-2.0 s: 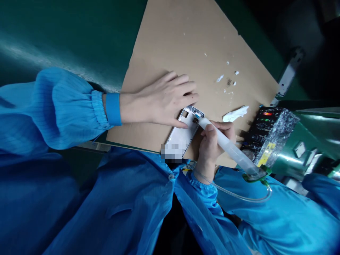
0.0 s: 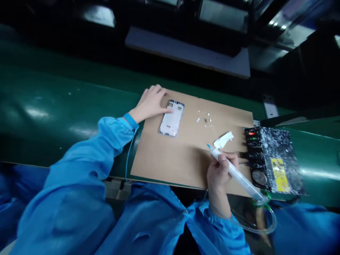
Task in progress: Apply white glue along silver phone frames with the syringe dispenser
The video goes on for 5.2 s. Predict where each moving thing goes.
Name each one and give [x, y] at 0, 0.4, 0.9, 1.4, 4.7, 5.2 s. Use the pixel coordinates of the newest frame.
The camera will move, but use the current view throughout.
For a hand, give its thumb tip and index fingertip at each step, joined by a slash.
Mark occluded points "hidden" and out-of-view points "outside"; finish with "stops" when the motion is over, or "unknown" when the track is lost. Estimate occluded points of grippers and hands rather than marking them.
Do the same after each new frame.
white glue syringe dispenser: [236, 174] [238, 174] [236, 168] [236, 172] [235, 172] [232, 165]
silver phone frame: [172, 118] [215, 82] stops
white tissue scrap: [223, 140] [223, 140] [223, 140] [210, 150] [209, 142] [209, 142]
left hand: [171, 109]/[166, 95] [126, 72]/[120, 69] [184, 131]/[182, 127] [205, 148]/[204, 146] unknown
right hand: [220, 154]/[221, 159] [223, 152]/[221, 154] [224, 150]/[224, 150] [217, 156]/[215, 156] [227, 156]/[223, 156] unknown

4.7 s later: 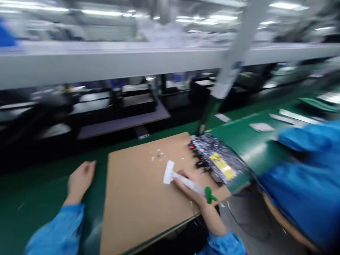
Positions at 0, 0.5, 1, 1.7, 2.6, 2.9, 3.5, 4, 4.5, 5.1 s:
white glue syringe dispenser: [191, 185] [190, 180] [189, 175] [190, 179] hidden hidden [193, 189] [196, 187] [174, 187] [172, 190]
silver phone frame: hidden hidden hidden outside outside [23, 208] [64, 200] [145, 202] [151, 206] [151, 206]

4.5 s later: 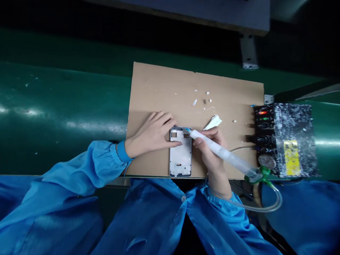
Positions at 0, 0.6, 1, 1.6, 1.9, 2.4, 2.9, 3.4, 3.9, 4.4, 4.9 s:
right hand: [195, 138]/[199, 136] [187, 139]/[192, 137] [188, 139]/[193, 137] [188, 139]/[194, 138] [189, 138]/[194, 138] [190, 137]/[195, 138] stops

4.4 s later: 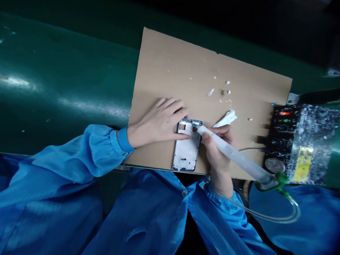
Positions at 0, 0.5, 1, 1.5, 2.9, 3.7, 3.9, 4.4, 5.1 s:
silver phone frame: [188, 145] [187, 144] [187, 144] [186, 145] [182, 145] stops

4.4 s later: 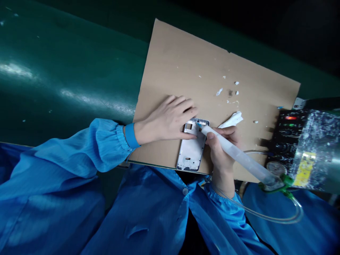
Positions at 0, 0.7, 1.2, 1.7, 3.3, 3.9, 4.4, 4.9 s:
white glue syringe dispenser: [241, 157] [240, 156] [248, 159] [258, 164] [250, 155] hidden hidden [264, 167]
silver phone frame: hidden hidden hidden hidden hidden hidden outside [200, 126]
white tissue scrap: [232, 120] [232, 120] [232, 120] [232, 120] [230, 134] [232, 131] stops
left hand: [192, 135]/[193, 117] [192, 136]/[192, 118] [190, 135]/[191, 116] outside [224, 125]/[222, 123] outside outside [156, 113]/[174, 91]
right hand: [207, 132]/[213, 136] [207, 132]/[213, 135] [217, 134]/[220, 136] [236, 134]/[234, 135] [234, 144]/[235, 141] unknown

